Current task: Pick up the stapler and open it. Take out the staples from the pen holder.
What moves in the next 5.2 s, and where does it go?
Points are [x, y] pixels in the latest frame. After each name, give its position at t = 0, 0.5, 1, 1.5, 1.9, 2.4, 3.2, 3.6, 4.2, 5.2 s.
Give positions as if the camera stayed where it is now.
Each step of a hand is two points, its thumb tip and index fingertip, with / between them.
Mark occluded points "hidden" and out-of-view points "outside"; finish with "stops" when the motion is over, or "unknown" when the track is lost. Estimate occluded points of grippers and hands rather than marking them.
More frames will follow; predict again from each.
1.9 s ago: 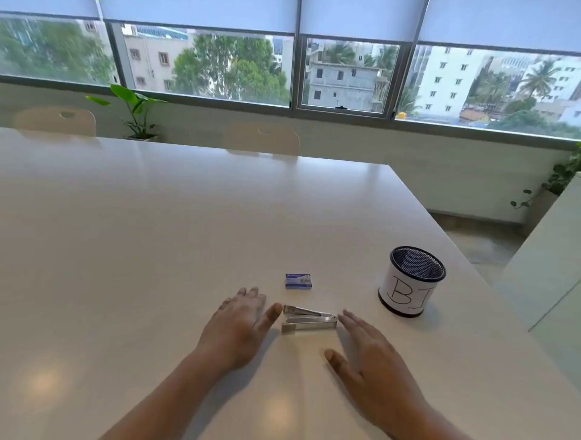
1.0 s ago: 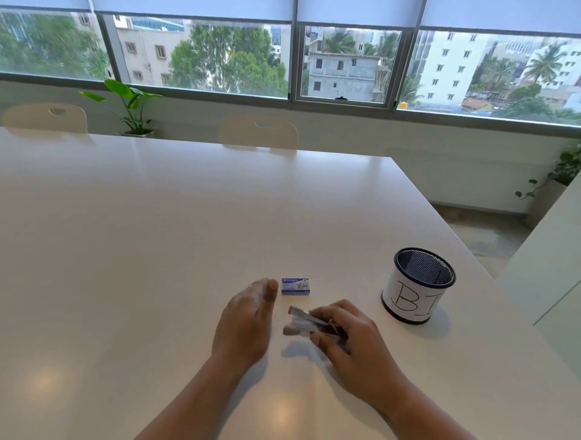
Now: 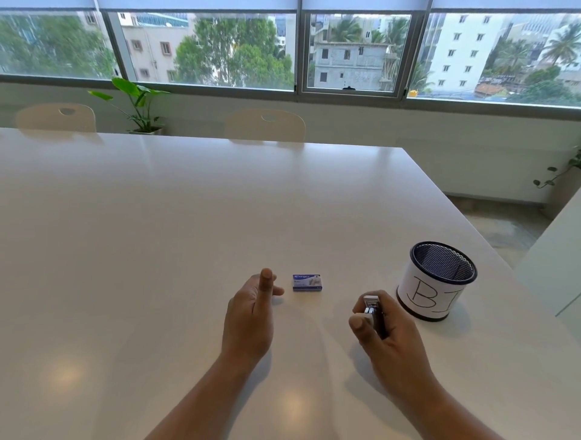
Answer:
silver metal stapler: [374, 317] [370, 321] [370, 318] [371, 319] [370, 320] [366, 323] [352, 331] [355, 333] [355, 327] [318, 366]
left hand: [261, 270]/[281, 283] [261, 270]/[281, 282] [262, 271]/[280, 280] [258, 271]/[279, 282] [265, 279]/[284, 288] [264, 280]/[285, 289] [364, 323]/[356, 317] [359, 321]/[347, 325] [373, 329]/[355, 332] [341, 320]/[348, 354]
right hand: [355, 310]/[358, 319] [337, 330]/[348, 313] [342, 320]/[347, 311] [346, 317]/[346, 312] [340, 323]/[346, 310] [333, 335]/[341, 305] [356, 310]/[337, 318] [364, 304]/[352, 312] [361, 304]/[346, 313] [362, 311]/[344, 325]

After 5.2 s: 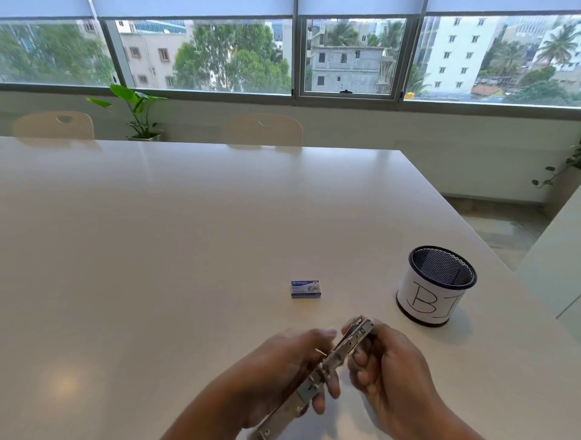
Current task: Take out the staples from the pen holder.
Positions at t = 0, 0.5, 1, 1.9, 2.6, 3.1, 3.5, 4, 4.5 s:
silver metal stapler: [317, 377] [317, 379] [314, 371] [316, 375] [315, 372] [308, 370] stops
left hand: [339, 328]/[346, 363] [346, 324]/[356, 373] [334, 317]/[338, 362] [339, 321]/[342, 366] [340, 325]/[336, 360] [323, 315]/[324, 359] [318, 313]/[315, 356] [322, 313]/[319, 355] [326, 314]/[326, 358]
right hand: [361, 319]/[342, 333] [357, 311]/[345, 344] [336, 333]/[340, 332] [338, 333]/[343, 333] [329, 343]/[331, 345] [330, 349]/[333, 347] [318, 356]/[323, 358] [327, 353]/[319, 347] [329, 353]/[319, 343]

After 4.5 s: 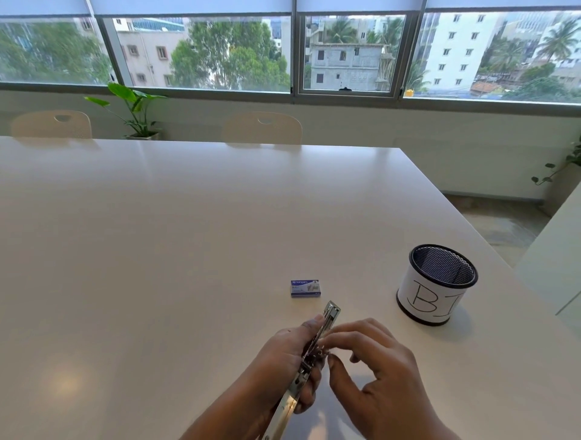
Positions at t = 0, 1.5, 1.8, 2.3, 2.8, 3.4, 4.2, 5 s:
silver metal stapler: [304, 368] [298, 371] [298, 372] [297, 371] [297, 370] [297, 371] [353, 344] [305, 375]
left hand: [326, 314]/[326, 358] [323, 313]/[329, 358] [325, 313]/[330, 356] [323, 312]/[326, 356] [323, 311]/[326, 355] [322, 310]/[327, 352] [368, 352]/[329, 363] [331, 321]/[332, 357]
right hand: [329, 354]/[319, 343] [330, 368]/[315, 336] [337, 357]/[324, 322] [330, 367]/[316, 335] [330, 362]/[315, 334] [333, 359]/[319, 322] [334, 352]/[334, 352] [349, 325]/[345, 331]

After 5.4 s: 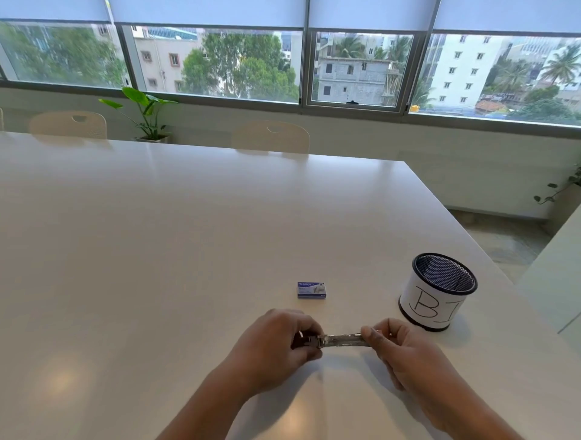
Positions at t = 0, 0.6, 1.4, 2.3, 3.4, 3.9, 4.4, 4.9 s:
silver metal stapler: [325, 341] [329, 343] [329, 352] stops
left hand: [321, 349]/[325, 338] [332, 348]/[335, 332] [334, 357]/[335, 336] [343, 353]/[325, 331] [315, 304]/[304, 324] [316, 304]/[304, 325] [317, 304]/[304, 330] [330, 327]/[319, 323]
right hand: [361, 328]/[370, 344] [362, 361]/[357, 351] [365, 366]/[373, 354] [431, 266]/[431, 268] [434, 275]/[429, 278] [432, 273]/[428, 275] [391, 255]/[390, 255] [346, 354]/[344, 305]

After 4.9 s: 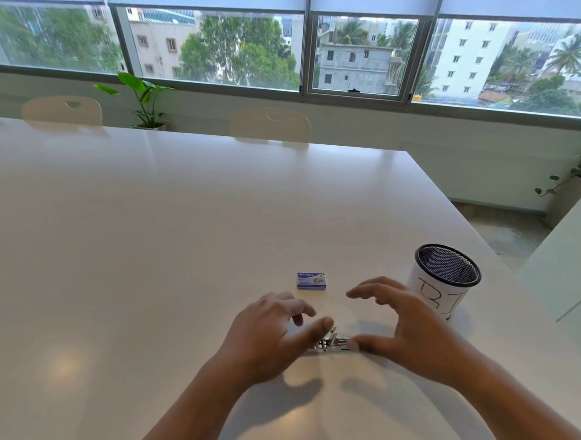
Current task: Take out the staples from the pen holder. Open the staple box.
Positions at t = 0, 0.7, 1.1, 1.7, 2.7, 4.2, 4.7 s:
silver metal stapler: [325, 345] [329, 346] [329, 346] [329, 347] [338, 336] stops
small blue and white staple box: [311, 280] [311, 280] [311, 280] [316, 284] [341, 328] [363, 352] [341, 374]
left hand: [331, 319]/[319, 314] [330, 354]/[333, 336] [316, 299]/[312, 294] [332, 290]/[326, 257] [365, 333]/[355, 306] [339, 354]/[361, 348] [381, 411]/[367, 351]
right hand: [347, 346]/[345, 296] [357, 356]/[352, 342] [353, 359]/[352, 334] [352, 359]/[350, 330] [362, 335]/[357, 312] [377, 344]/[357, 331] [351, 386]/[348, 366]

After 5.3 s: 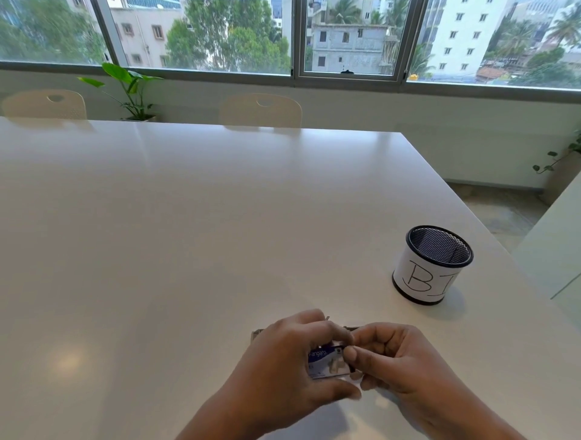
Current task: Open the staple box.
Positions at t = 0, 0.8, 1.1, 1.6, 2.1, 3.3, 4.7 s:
small blue and white staple box: [329, 360] [325, 352] [323, 348] [328, 356] [335, 359] [330, 349] [330, 354]
left hand: [368, 390]/[357, 337] [356, 370]/[350, 331] [352, 364]/[344, 329] [361, 368]/[352, 335] [367, 371]/[359, 334] [367, 358]/[357, 323] [369, 372]/[339, 337]
right hand: [343, 365]/[336, 352] [346, 345]/[350, 343] [345, 338]/[358, 343] [339, 354]/[344, 356] [354, 353]/[352, 347] [351, 343]/[341, 351] [350, 360]/[343, 347]

